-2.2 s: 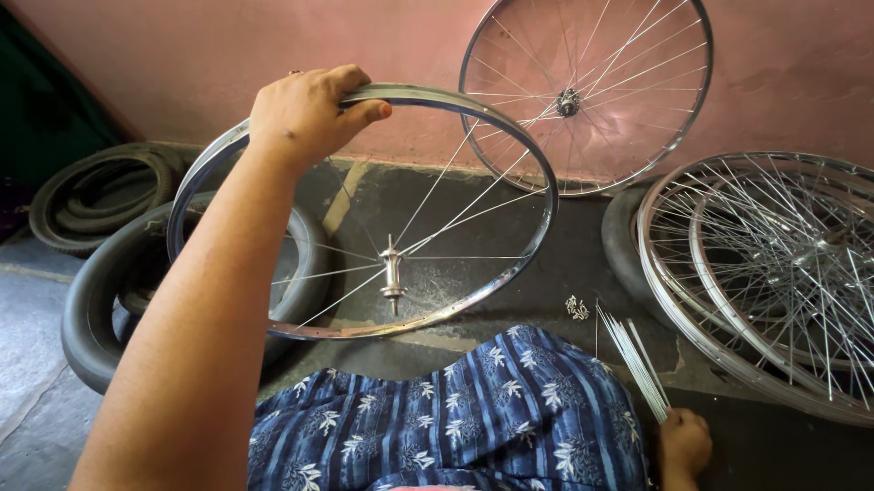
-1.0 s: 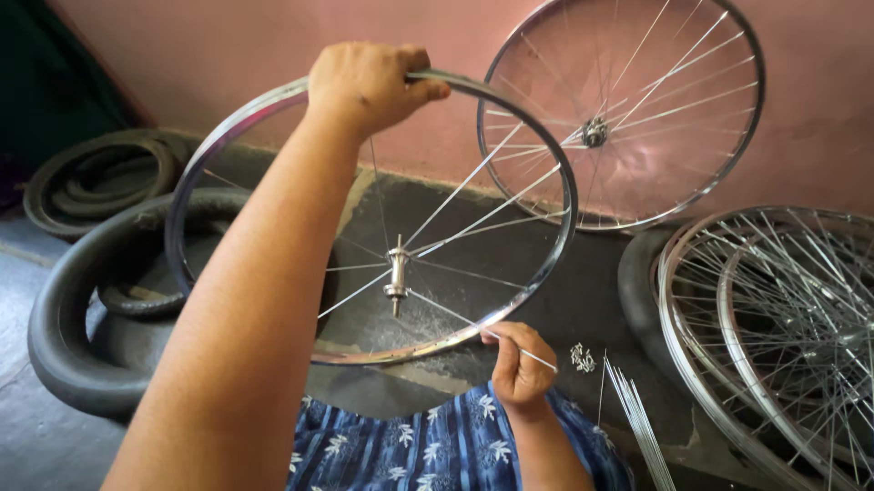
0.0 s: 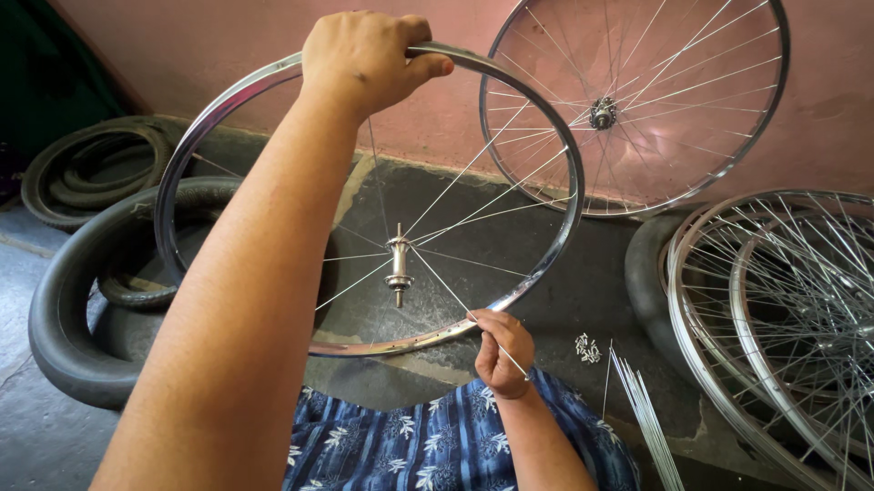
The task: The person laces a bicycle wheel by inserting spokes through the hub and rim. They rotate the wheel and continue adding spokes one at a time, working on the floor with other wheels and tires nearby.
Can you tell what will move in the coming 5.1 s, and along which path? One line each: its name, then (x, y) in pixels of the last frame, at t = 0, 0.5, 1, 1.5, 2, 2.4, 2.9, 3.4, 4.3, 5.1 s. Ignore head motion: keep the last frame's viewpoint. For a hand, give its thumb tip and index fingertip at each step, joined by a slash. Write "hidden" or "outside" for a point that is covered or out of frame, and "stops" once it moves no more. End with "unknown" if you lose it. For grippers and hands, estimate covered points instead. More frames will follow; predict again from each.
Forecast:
partly laced silver bicycle wheel: (373, 202) (377, 202) (379, 203) (381, 203) (368, 217) (356, 221) (355, 226) (349, 231) (369, 237) (391, 222)
thin metal spoke: (468, 312) (425, 291) (415, 295) hidden hidden hidden hidden hidden hidden hidden
thin metal spoke: hidden hidden hidden hidden hidden hidden (599, 334) (433, 360) (375, 254) hidden
left hand: (449, 67)/(415, 49) (461, 69)/(424, 52) (465, 72)/(429, 53) (466, 74)/(429, 56) (447, 89)/(411, 72) (432, 106)/(395, 81) (412, 102)/(377, 83) (396, 108)/(360, 91) (436, 120)/(400, 97) (500, 109)/(464, 83)
right hand: (483, 327)/(482, 319) (417, 330)/(417, 308) (420, 375)/(406, 319) (468, 292)/(478, 271) (612, 423)/(629, 424) (605, 438)/(619, 441) (626, 426)/(617, 409) (464, 416)/(457, 407) (425, 332)/(450, 289) (666, 466)/(677, 470)

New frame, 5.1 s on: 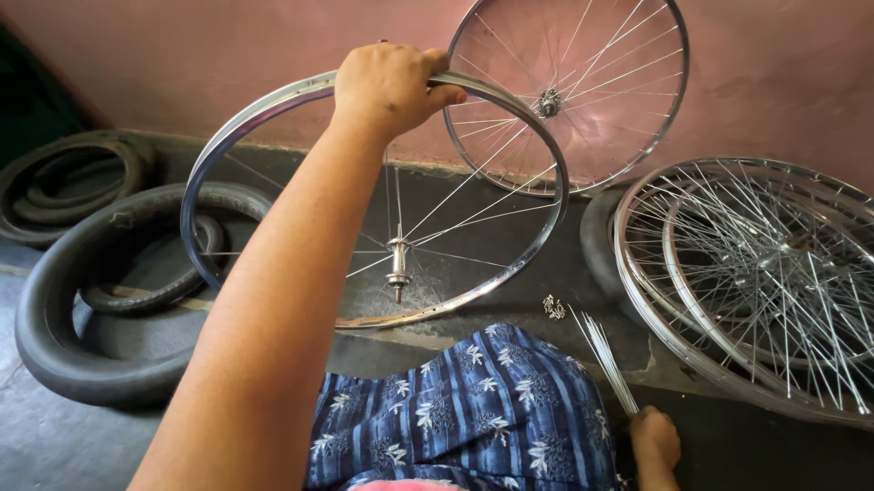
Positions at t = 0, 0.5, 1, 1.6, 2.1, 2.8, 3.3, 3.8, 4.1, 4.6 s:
partly laced silver bicycle wheel: (377, 202) (356, 202) (357, 207) (360, 209) (362, 212) (363, 211) (366, 212) (393, 202) (423, 194) (398, 203)
thin metal spoke: hidden (538, 299) (411, 333) (416, 332) (391, 311) (375, 236) hidden hidden hidden hidden
left hand: (464, 97)/(432, 77) (425, 86)/(389, 73) (419, 87)/(381, 76) (433, 90)/(395, 76) (429, 93)/(392, 80) (431, 97)/(393, 85) (423, 100)/(387, 88) (485, 101)/(499, 23) (345, 115)/(326, 92) (295, 129)/(285, 120)
right hand: (633, 409)/(642, 412) (554, 383)/(551, 362) (427, 382)/(420, 358) (426, 377)/(421, 351) (404, 383)/(385, 328) (393, 328)/(405, 297) (448, 333)/(454, 297) (630, 427)/(653, 393) (619, 433)/(635, 408) (642, 422)/(643, 426)

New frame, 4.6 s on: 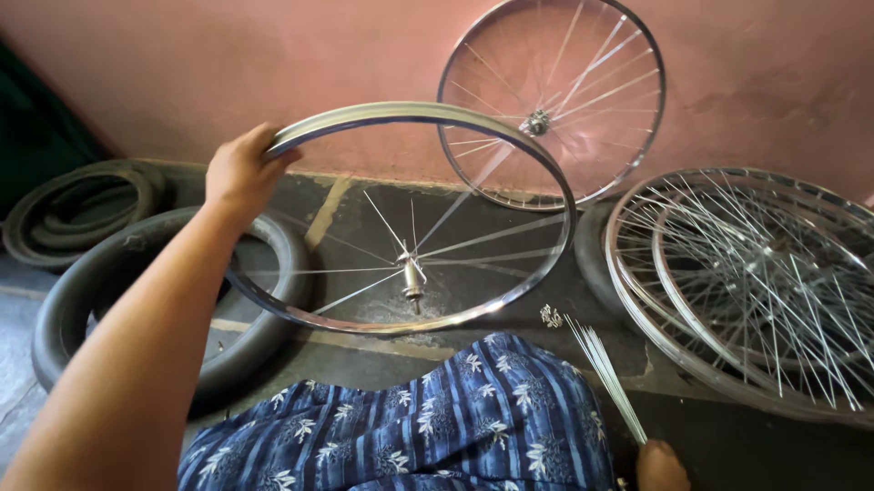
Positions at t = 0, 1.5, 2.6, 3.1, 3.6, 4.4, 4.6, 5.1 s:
partly laced silver bicycle wheel: (396, 218) (403, 199) (401, 194) (401, 193) (400, 194) (395, 207) (396, 209) (402, 210)
thin metal spoke: (609, 386) (494, 281) (467, 258) (465, 259) (442, 247) hidden hidden hidden
thin metal spoke: hidden hidden hidden hidden hidden hidden (621, 385) (641, 299)
left hand: (299, 151)/(289, 143) (381, 138)/(365, 93) (387, 129)/(364, 94) (388, 129)/(363, 96) (387, 129)/(362, 94) (381, 142)/(362, 102) (382, 146)/(363, 107) (392, 148)/(376, 108)
right hand: (646, 431)/(648, 435) (558, 318)/(565, 304) (505, 297)/(512, 289) (508, 299)/(513, 291) (470, 280)/(467, 262) (630, 418)/(651, 409) (643, 423)/(658, 422) (710, 375)/(701, 378)

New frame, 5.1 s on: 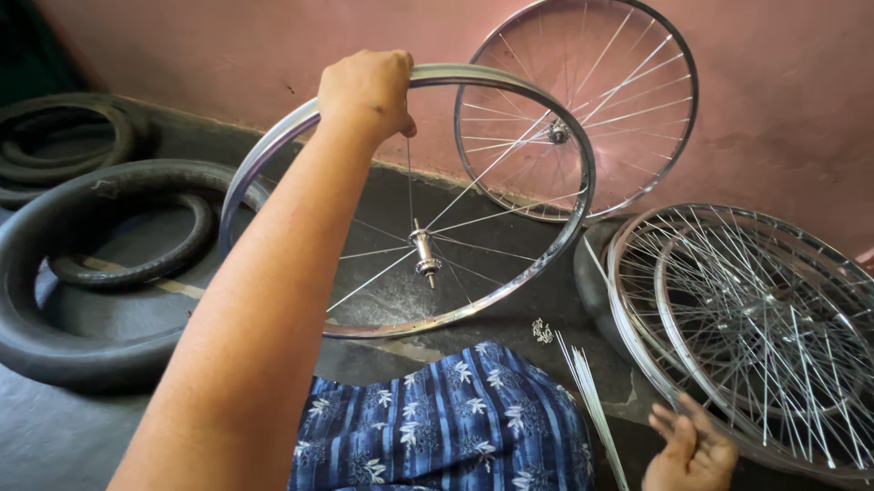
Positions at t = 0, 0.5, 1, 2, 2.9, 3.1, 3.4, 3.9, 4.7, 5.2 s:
partly laced silver bicycle wheel: (408, 202) (402, 200) (393, 186) (401, 188) (404, 203) (404, 204) (406, 203) (399, 201) (371, 186) (375, 184)
thin metal spoke: (632, 327) (523, 264) (464, 279) (402, 214) hidden hidden hidden hidden hidden hidden
thin metal spoke: hidden hidden hidden hidden hidden (603, 422) (621, 406) (498, 277) (459, 264) (458, 269)
left hand: (408, 135)/(398, 88) (397, 126)/(386, 79) (392, 114)/(372, 78) (394, 118)/(379, 75) (398, 136)/(387, 91) (399, 136)/(389, 92) (400, 135)/(390, 89) (389, 123)/(383, 78) (363, 103)/(334, 75) (366, 101)/(337, 76)
right hand: (690, 413)/(680, 414) (595, 295)/(598, 297) (500, 326)/(506, 324) (486, 294)/(494, 269) (612, 459)/(623, 465) (626, 472)/(630, 473) (650, 446)/(654, 450) (568, 314)/(588, 309) (487, 284)/(493, 277) (477, 283)/(485, 274)

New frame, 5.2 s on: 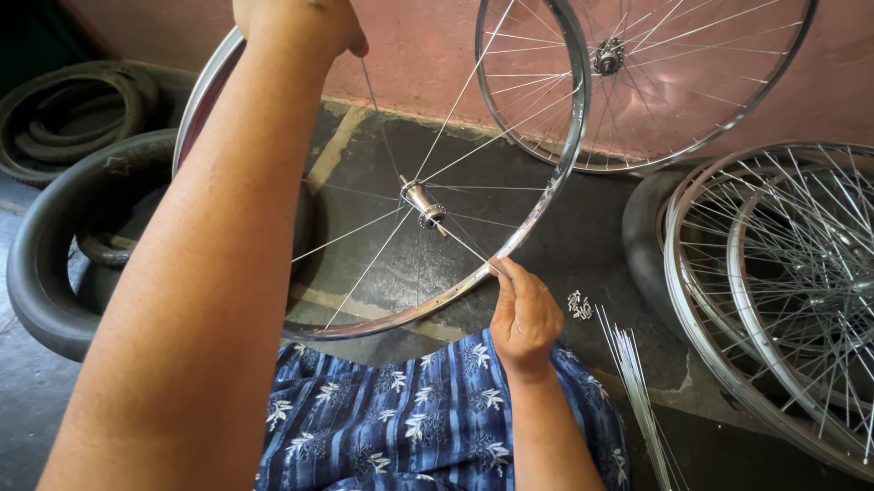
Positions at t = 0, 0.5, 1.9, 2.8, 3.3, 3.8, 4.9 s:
partly laced silver bicycle wheel: (382, 147) (384, 148) (393, 178) (394, 159) (378, 148) stops
thin metal spoke: (472, 251) (454, 241) hidden hidden hidden hidden hidden
thin metal spoke: hidden hidden (639, 384) (499, 185) (451, 280) (446, 272) hidden
left hand: (362, 46)/(326, 18) (366, 50)/(331, 32) (366, 85)/(346, 35) (370, 61)/(350, 3) (361, 43)/(322, 31) (357, 41)/(317, 13) (365, 43)/(327, 9)
right hand: (496, 266)/(504, 257) (485, 266)/(491, 248) (666, 418)/(678, 421) (474, 305)/(471, 281) (456, 295)/(448, 283) (451, 287)/(444, 272) (438, 285)/(462, 244)

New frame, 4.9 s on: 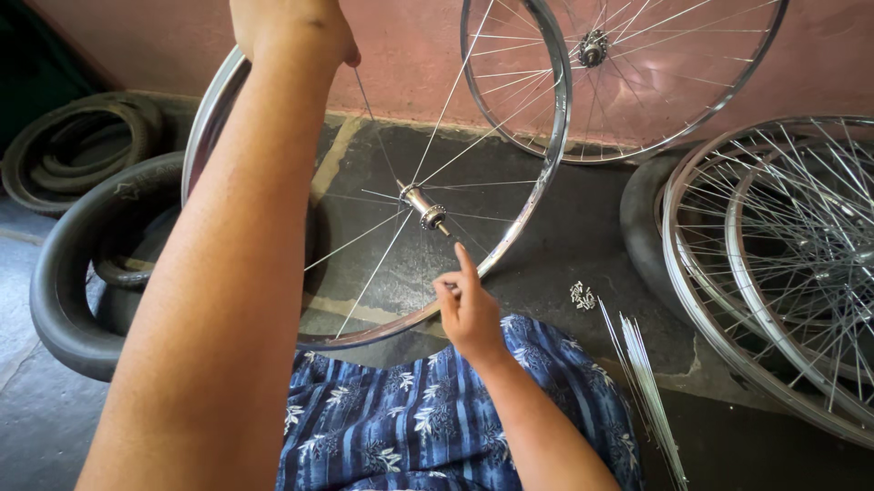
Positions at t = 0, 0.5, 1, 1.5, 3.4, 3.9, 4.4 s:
thin metal spoke: hidden hidden (648, 389) (640, 373) (457, 249) (450, 247) (454, 241)
left hand: (353, 54)/(314, 25) (359, 51)/(332, 41) (364, 50)/(336, 38) (367, 50)/(339, 37) unknown
right hand: (440, 283)/(461, 242) (636, 371)/(654, 350) (672, 442)/(679, 444) (646, 408)/(651, 403) (492, 298)/(484, 282) (474, 283)/(473, 270) (487, 268)/(494, 254)

